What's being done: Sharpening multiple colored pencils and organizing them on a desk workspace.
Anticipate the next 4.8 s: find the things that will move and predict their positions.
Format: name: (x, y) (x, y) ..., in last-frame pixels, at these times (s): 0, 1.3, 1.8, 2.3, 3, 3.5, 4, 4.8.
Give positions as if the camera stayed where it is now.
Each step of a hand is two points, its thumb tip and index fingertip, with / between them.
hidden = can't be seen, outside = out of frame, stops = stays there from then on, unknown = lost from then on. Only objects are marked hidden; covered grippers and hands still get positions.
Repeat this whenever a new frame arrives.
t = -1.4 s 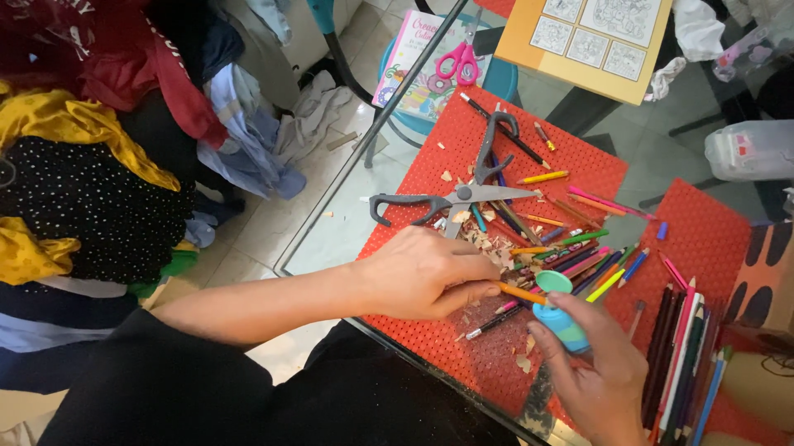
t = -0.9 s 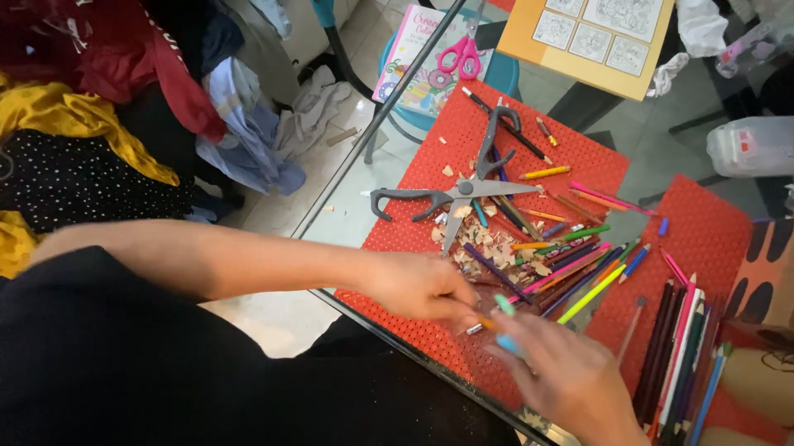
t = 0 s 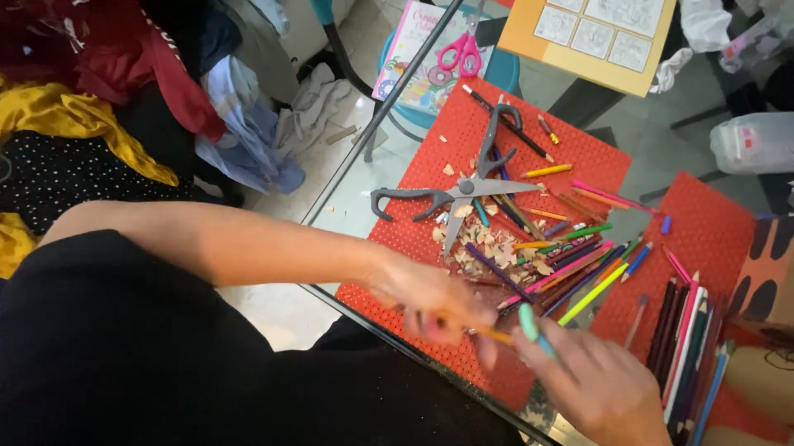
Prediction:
orange pencil: (471, 325) (508, 334) (485, 348) (515, 328) (527, 241) (519, 260) (517, 308) (512, 252)
blue and green pencil sharpener with flip lid: (541, 341) (543, 349) (536, 358) (540, 364) (578, 336) (554, 326) (604, 352) (532, 291)
blue sharpener base cap: hidden hidden hidden (563, 388) (605, 352) (582, 346) (583, 341) (585, 334)
left hand: (490, 329)/(497, 333) (502, 336)/(495, 330) (500, 335)/(496, 349) (484, 319)/(519, 309) (511, 262)/(520, 236) (508, 274)/(502, 258) (494, 315)/(489, 302) (507, 262)/(525, 254)
right hand: (544, 367)/(516, 328) (541, 370)/(529, 334) (544, 380)/(520, 338) (549, 331)/(514, 334) (572, 333)/(588, 282) (543, 327)/(587, 263) (559, 343)/(638, 337) (553, 332)/(575, 302)

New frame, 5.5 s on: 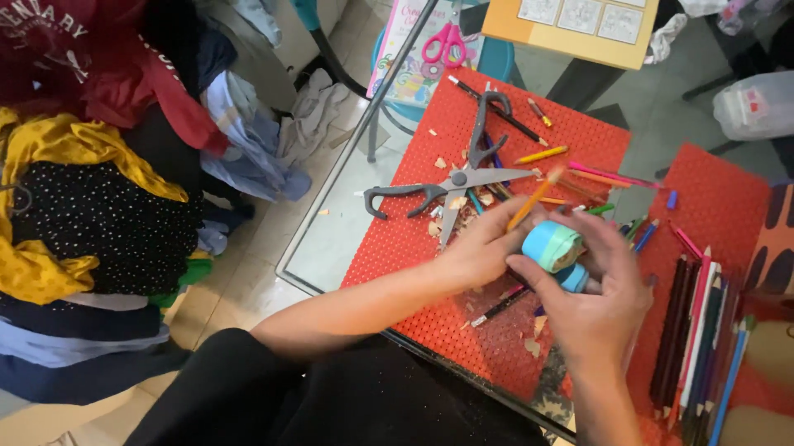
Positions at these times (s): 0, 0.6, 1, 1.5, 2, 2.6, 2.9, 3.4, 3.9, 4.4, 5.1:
orange pencil: (531, 202) (505, 235) (515, 248) (521, 245) (515, 242) (516, 228) (515, 229) (523, 214) (517, 233) (541, 259) (528, 272)
blue and green pencil sharpener with flip lid: (552, 245) (564, 249) (553, 249) (544, 253) (538, 249) (589, 251) (573, 254) (560, 266) (517, 260) (533, 247) (514, 255)
blue sharpener base cap: (572, 278) (584, 281) (570, 283) (562, 281) (556, 279) (599, 283) (588, 292) (587, 305) (568, 292) (567, 262) (548, 264)
left hand: (535, 211)/(545, 210) (498, 252)/(481, 231) (495, 263)/(497, 249) (495, 268)/(495, 257) (486, 266)/(496, 251) (489, 251)/(495, 237) (497, 243)/(494, 226) (519, 255)/(513, 235) (518, 265)/(524, 257) (538, 276)/(530, 238) (521, 286)/(524, 251)
right hand: (518, 255)/(578, 213) (535, 249)/(589, 226) (535, 253)/(573, 235) (531, 260)/(560, 234) (527, 257)/(556, 235) (553, 253)/(599, 226) (538, 265)/(593, 232) (528, 284)/(584, 238) (604, 263)/(590, 226) (606, 229)/(601, 218) (544, 270)/(556, 244)

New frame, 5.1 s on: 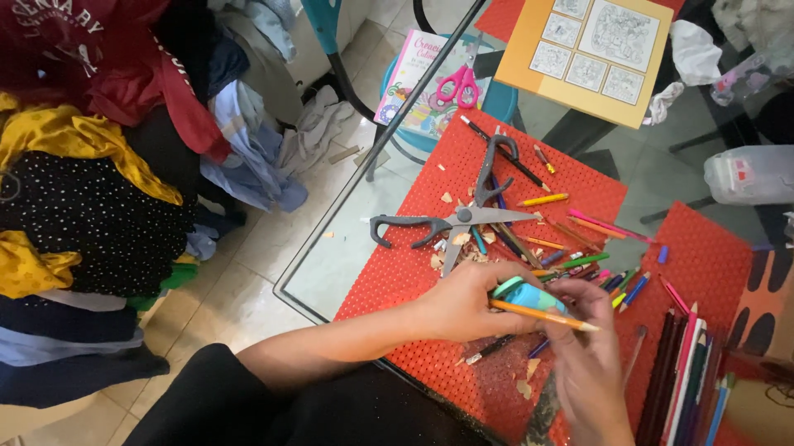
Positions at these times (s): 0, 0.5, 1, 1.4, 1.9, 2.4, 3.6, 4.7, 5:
orange pencil: (540, 315) (537, 339) (516, 287) (518, 277) (513, 296) (516, 285) (467, 354) (490, 334) (503, 345)
blue and green pencil sharpener with flip lid: (526, 296) (527, 318) (538, 336) (522, 341) (546, 345) (579, 328) (528, 369) (535, 361) (542, 374)
blue sharpener base cap: (557, 308) (563, 331) (566, 349) (537, 357) (561, 361) (594, 343) hidden hidden (565, 389)
left hand: (533, 328)/(537, 294) (533, 354)/(544, 309) (524, 315)/(535, 319) (523, 302)/(531, 314) (518, 311)/(531, 312) (495, 298)/(488, 289) (486, 345)/(484, 379) (498, 333)/(489, 347) (489, 354)/(486, 356)
right hand: (554, 314)/(566, 289) (543, 317)/(546, 319) (549, 351)/(565, 327) (495, 356)/(531, 309) (503, 346)/(559, 315) (537, 313)/(592, 304) (546, 397)/(518, 357) (525, 378)/(530, 342) (511, 376)/(528, 341)

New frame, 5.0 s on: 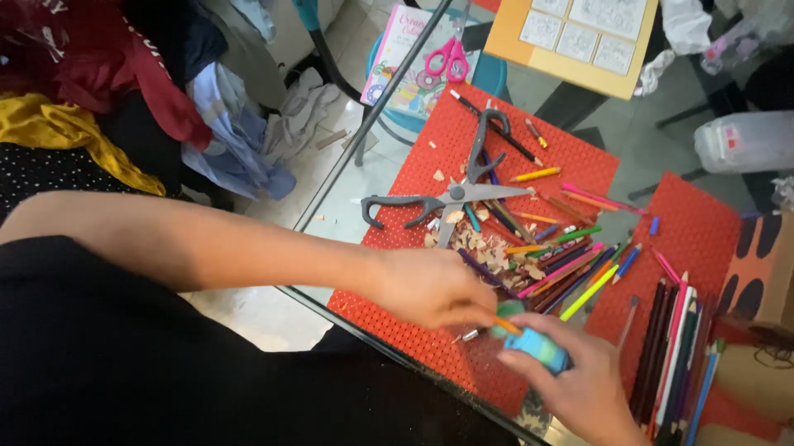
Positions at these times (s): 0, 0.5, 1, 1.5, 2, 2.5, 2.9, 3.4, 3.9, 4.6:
orange pencil: (496, 321) (493, 335) (455, 323) (498, 323) (526, 237) (517, 257) (504, 281) (482, 328) (498, 278) (539, 250)
blue and green pencil sharpener with flip lid: (536, 348) (530, 335) (532, 338) (520, 354) (571, 303) (559, 300) (552, 305) (509, 343) (567, 311) (526, 300)
blue sharpener base cap: (558, 362) (552, 368) (546, 373) (540, 377) (594, 323) (581, 319) (573, 321) (527, 361) (589, 327) (554, 331)
left hand: (482, 330)/(480, 333) (490, 331)/(477, 354) (500, 325)/(497, 331) (468, 303)/(495, 292) (514, 246)/(521, 233) (505, 266)/(496, 262) (490, 290)/(485, 281) (474, 329)/(470, 342) (484, 286)/(476, 275) (541, 277)/(533, 273)
right hand: (505, 351)/(522, 316) (527, 364)/(517, 329) (528, 357)/(522, 330) (535, 323)/(498, 327) (548, 302)/(581, 247) (528, 302)/(573, 244) (529, 308)/(560, 285) (510, 359)/(487, 333) (539, 320)/(578, 292) (516, 312)/(544, 286)

